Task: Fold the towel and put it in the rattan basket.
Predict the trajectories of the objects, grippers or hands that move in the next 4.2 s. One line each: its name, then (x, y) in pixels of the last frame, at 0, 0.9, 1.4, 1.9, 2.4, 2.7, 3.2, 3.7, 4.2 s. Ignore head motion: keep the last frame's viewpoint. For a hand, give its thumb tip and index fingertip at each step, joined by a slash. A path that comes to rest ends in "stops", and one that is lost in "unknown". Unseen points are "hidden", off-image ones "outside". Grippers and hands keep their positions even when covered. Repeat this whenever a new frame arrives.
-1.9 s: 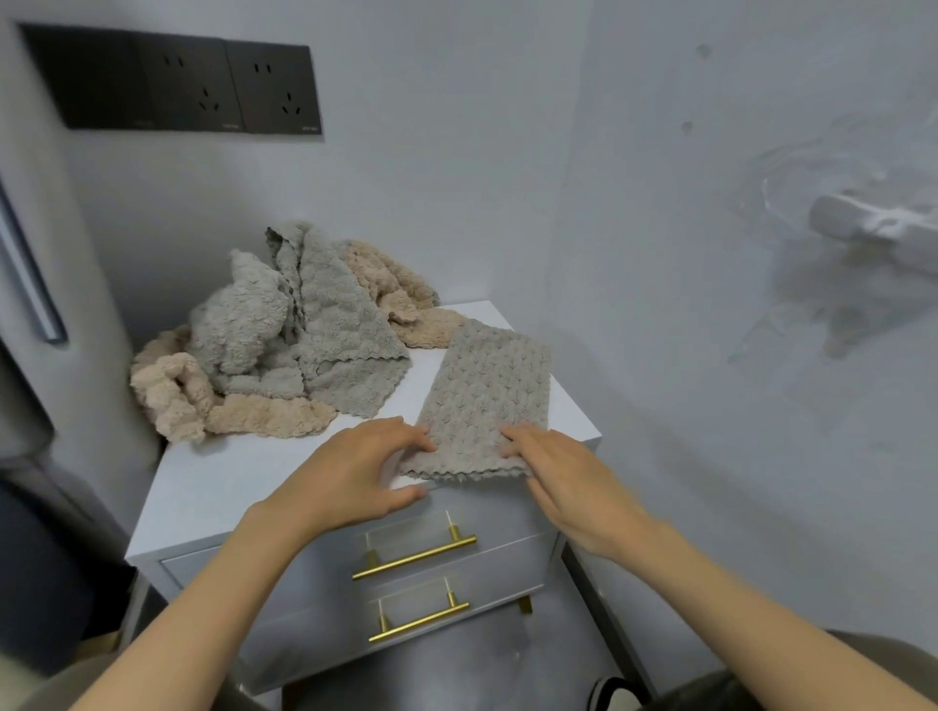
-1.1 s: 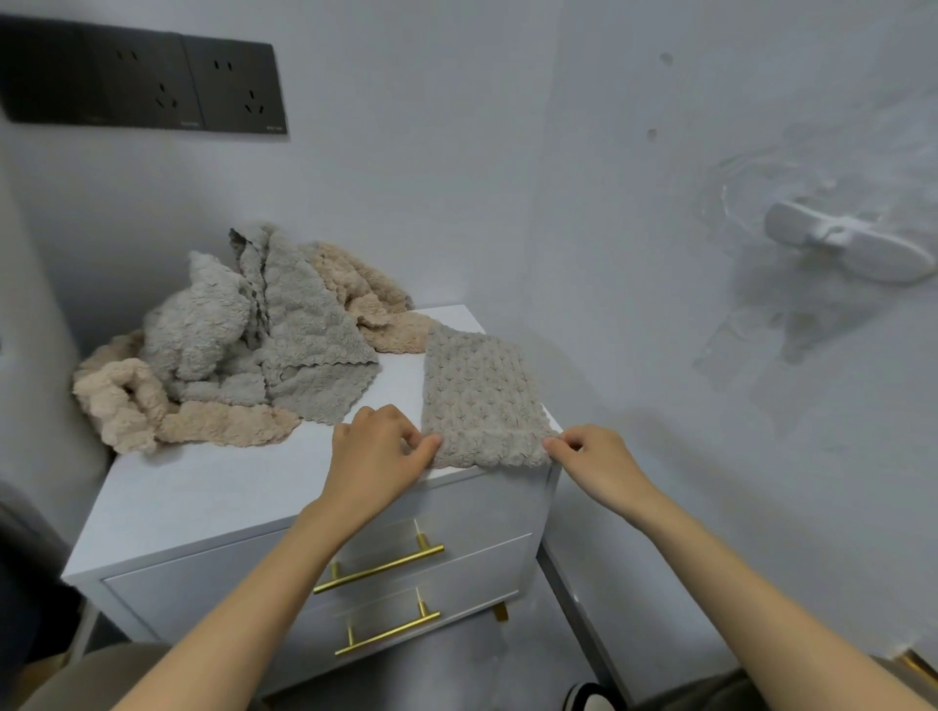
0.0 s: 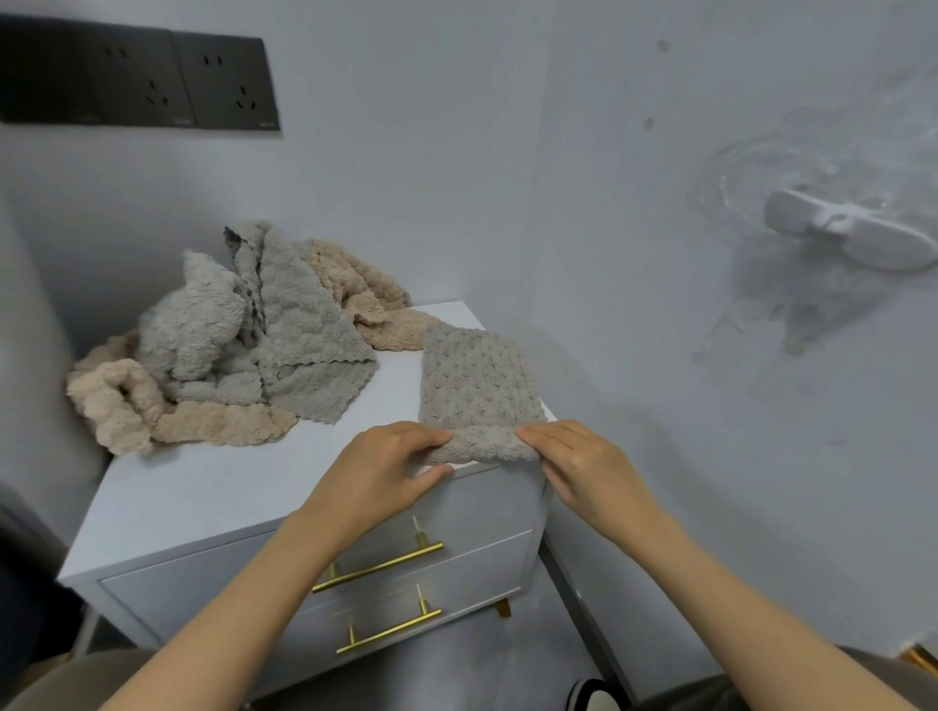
grey textured towel: (479, 397) (478, 387) (477, 383) (480, 383) (463, 401) (459, 402) (456, 396) (460, 399) (461, 407)
left hand: (453, 464)/(455, 430) (431, 412)/(410, 409) (446, 453)/(465, 429) (435, 427)/(456, 400) (414, 417)/(416, 423) (412, 413)/(397, 408) (432, 433)/(448, 419) (416, 437)/(439, 403) (412, 402)/(390, 427)
right hand: (542, 462)/(517, 433) (538, 409)/(548, 402) (518, 456)/(492, 419) (540, 426)/(517, 402) (520, 407)/(518, 411) (520, 399)/(521, 399) (496, 450)/(467, 415) (522, 427)/(493, 399) (517, 402)/(514, 410)

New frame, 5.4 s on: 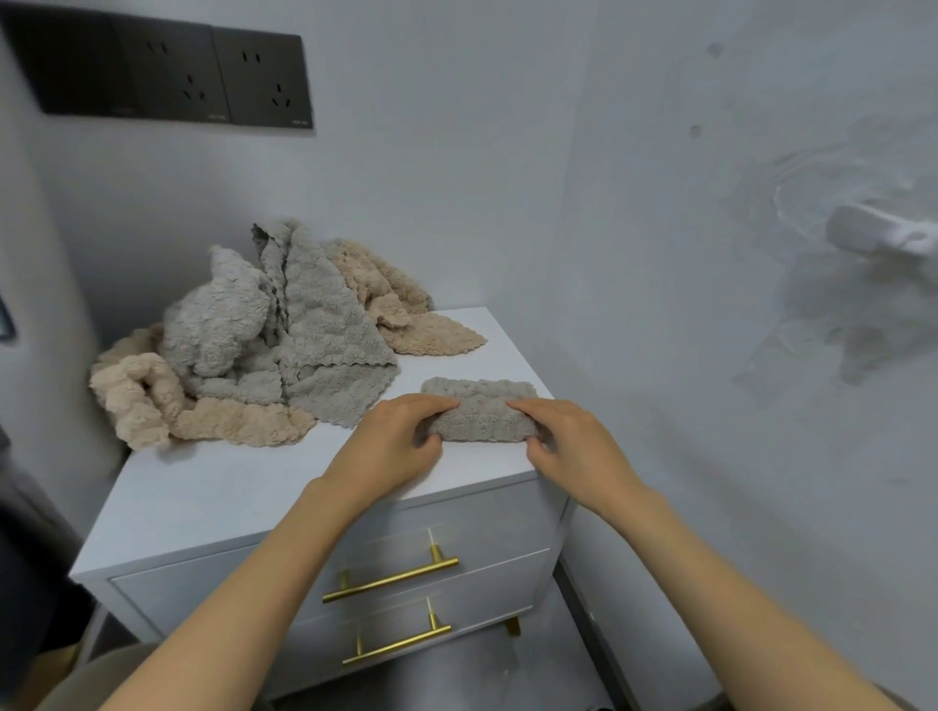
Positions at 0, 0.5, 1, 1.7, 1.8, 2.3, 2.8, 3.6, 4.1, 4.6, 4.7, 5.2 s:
grey textured towel: (481, 410) (482, 416) (482, 420) (584, 445) (626, 472) outside outside outside outside outside outside outside
left hand: (437, 431)/(459, 395) (437, 399)/(420, 426) (442, 410)/(405, 422) (505, 411)/(484, 439) (533, 425)/(517, 453) outside/(913, 638) outside outside outside outside outside outside
right hand: (533, 432)/(506, 395) (526, 400)/(559, 418) (526, 408)/(542, 415) (635, 401)/(640, 399) (683, 416)/(687, 410) outside outside outside outside outside outside outside

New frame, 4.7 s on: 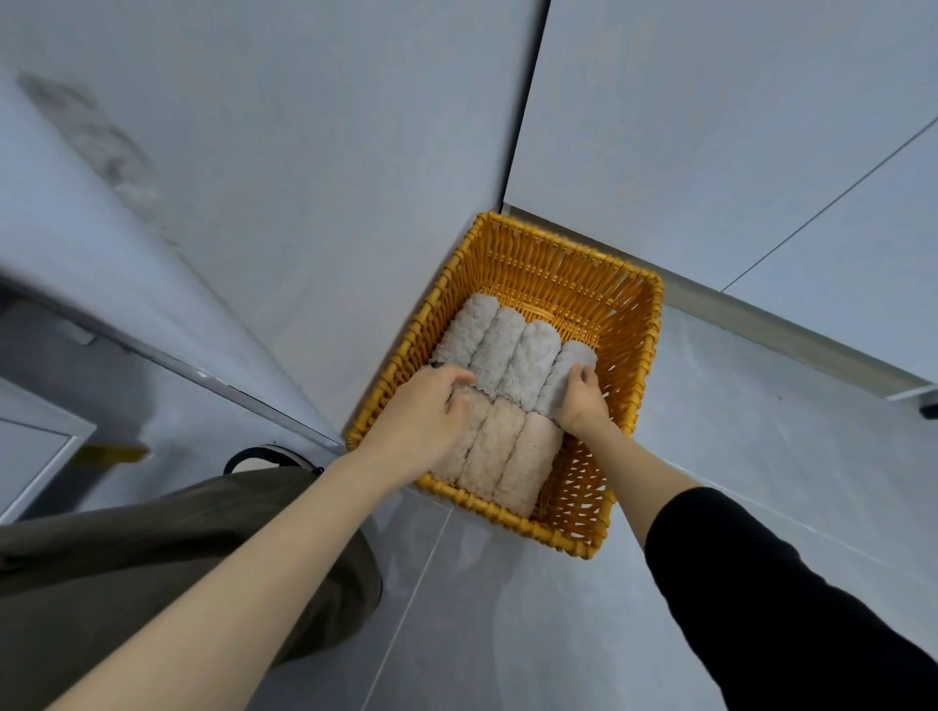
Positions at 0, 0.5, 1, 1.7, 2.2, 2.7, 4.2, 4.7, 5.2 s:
grey textured towel: (563, 377) (559, 399) (627, 636) hidden hidden hidden hidden hidden hidden
left hand: (467, 385)/(479, 365) (473, 365)/(483, 334) (208, 283)/(259, 205) unknown
right hand: (569, 409)/(579, 363) (557, 379)/(550, 343) (467, 391)/(392, 312) unknown

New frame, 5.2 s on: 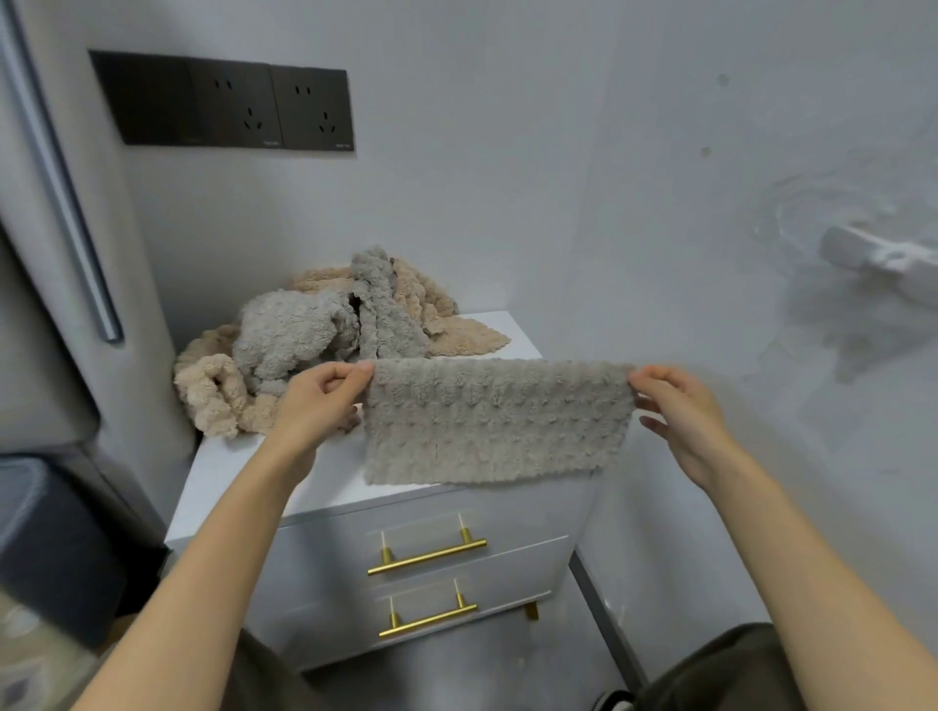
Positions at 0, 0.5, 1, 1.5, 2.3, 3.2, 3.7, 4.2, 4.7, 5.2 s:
grey textured towel: (495, 419) (490, 418) (479, 410) (478, 416) (480, 416) (480, 419) (481, 420) (501, 411) (502, 396) (500, 390)
left hand: (373, 363)/(375, 381) (365, 380)/(368, 382) (357, 347)/(358, 350) (403, 380)/(395, 355) (365, 407)/(378, 399) (387, 392)/(399, 376) (406, 386)/(384, 394) (458, 431)/(428, 416) (469, 433)/(463, 419) (460, 440)/(467, 410)
right hand: (627, 377)/(633, 375) (619, 378)/(621, 366) (594, 347)/(598, 348) (574, 377)/(575, 374) (590, 378)/(602, 389) (575, 413)/(591, 438) (589, 391)/(582, 381) (571, 344)/(569, 322) (520, 353)/(503, 329) (522, 474)/(536, 434)

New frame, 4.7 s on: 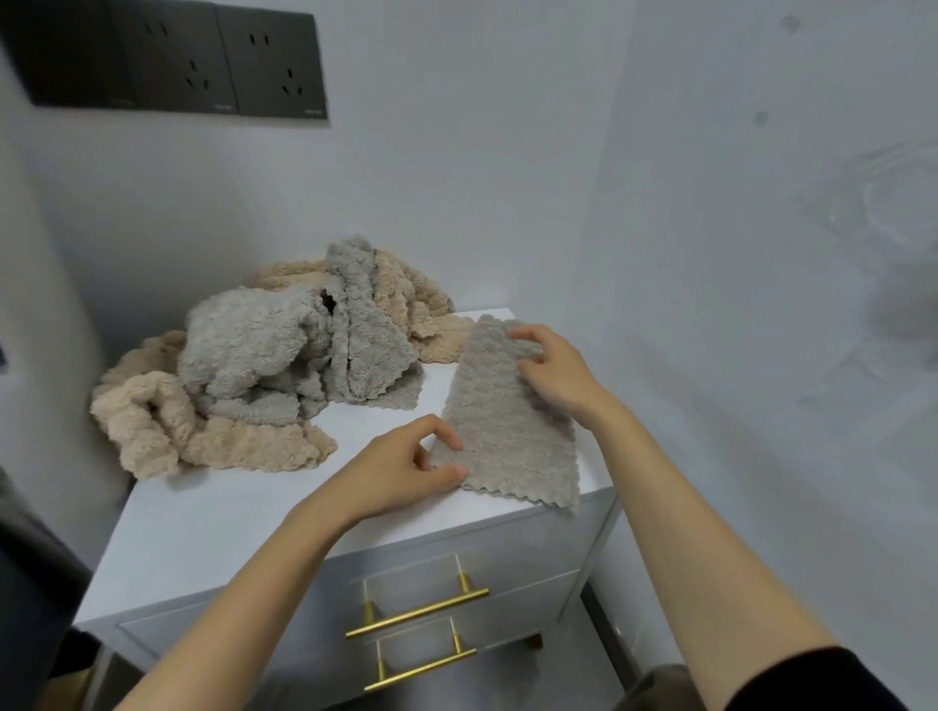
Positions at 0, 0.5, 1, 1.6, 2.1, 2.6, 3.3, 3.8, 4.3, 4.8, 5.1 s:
grey textured towel: (507, 416) (507, 414) (508, 417) (511, 422) (511, 416) (537, 413) (533, 416) stops
left hand: (468, 466)/(461, 448) (457, 475)/(466, 437) (433, 465)/(457, 451) (418, 479)/(450, 462) (458, 501)/(458, 457) (492, 476)/(486, 470) (477, 454)/(466, 451) (496, 487)/(522, 468) (479, 479)/(502, 454) (471, 450)/(473, 463) (476, 448)/(466, 445)
right hand: (527, 362)/(507, 334) (534, 521)/(551, 469) (560, 486)/(558, 486) (560, 543)/(551, 495) (572, 482)/(567, 481) (613, 468)/(608, 474) (603, 457)/(601, 456) (586, 499)/(553, 471) (604, 485)/(580, 456) (602, 457)/(599, 464) (597, 452)/(605, 444)

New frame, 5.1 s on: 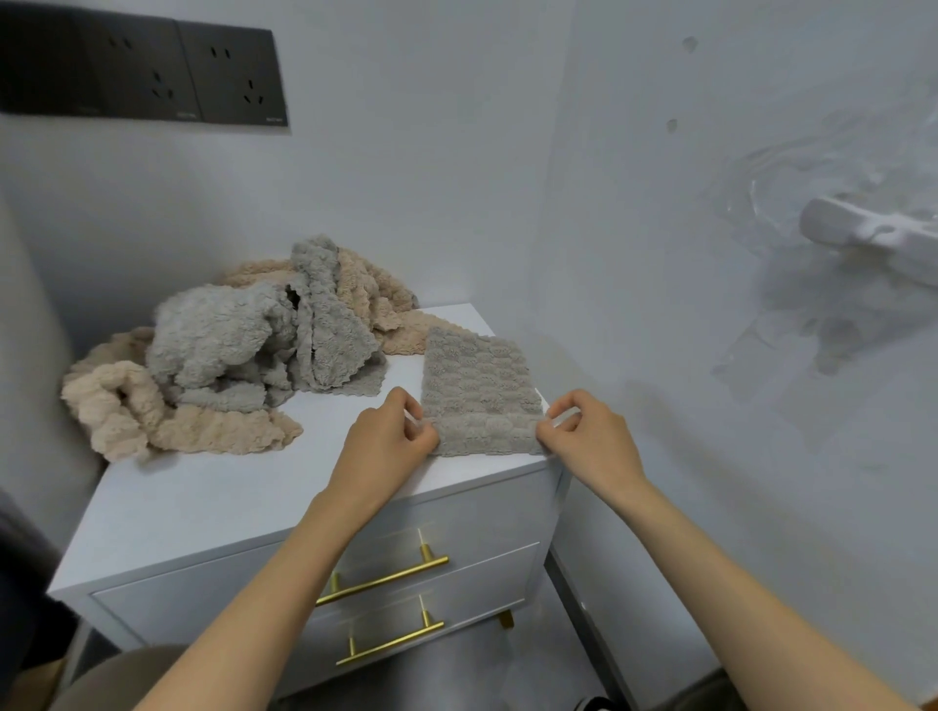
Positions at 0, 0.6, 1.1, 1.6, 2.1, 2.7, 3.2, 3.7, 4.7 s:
left hand: (431, 425)/(422, 422) (451, 457)/(467, 437) (430, 446)/(459, 419) (431, 418)/(443, 420) (432, 409)/(433, 402) (445, 451)/(465, 421) (423, 442)/(457, 405) (424, 417)/(414, 440) (450, 442)/(457, 437)
right hand: (541, 425)/(548, 418) (514, 464)/(490, 430) (537, 441)/(507, 416) (539, 417)/(534, 422) (542, 414)/(530, 399) (512, 457)/(494, 430) (541, 437)/(516, 403) (537, 419)/(532, 432) (502, 440)/(480, 423)

